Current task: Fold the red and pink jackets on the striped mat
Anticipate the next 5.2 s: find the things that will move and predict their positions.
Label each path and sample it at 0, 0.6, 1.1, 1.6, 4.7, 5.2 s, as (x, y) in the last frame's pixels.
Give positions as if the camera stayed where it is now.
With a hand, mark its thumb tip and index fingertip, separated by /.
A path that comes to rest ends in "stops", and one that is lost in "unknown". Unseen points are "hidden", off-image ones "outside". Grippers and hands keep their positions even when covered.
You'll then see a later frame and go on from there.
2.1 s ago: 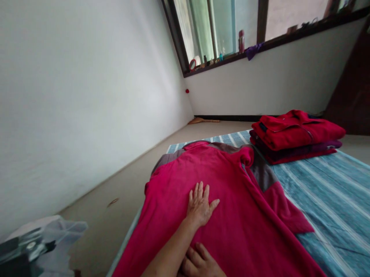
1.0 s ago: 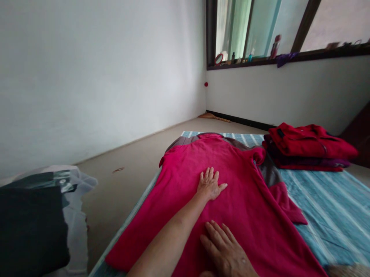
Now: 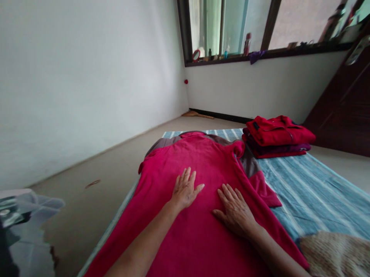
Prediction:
left hand: (202, 184)/(194, 172) (196, 199)/(187, 187) (179, 177)/(168, 173) (166, 181)/(156, 176) unknown

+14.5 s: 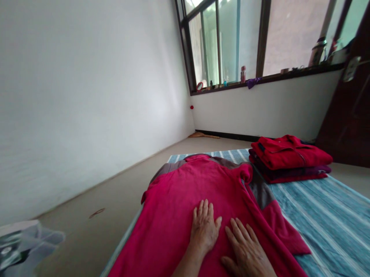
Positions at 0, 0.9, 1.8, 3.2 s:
right hand: (225, 258)/(225, 230) (218, 255)/(224, 229) (228, 240)/(224, 229) (230, 239)/(224, 228)

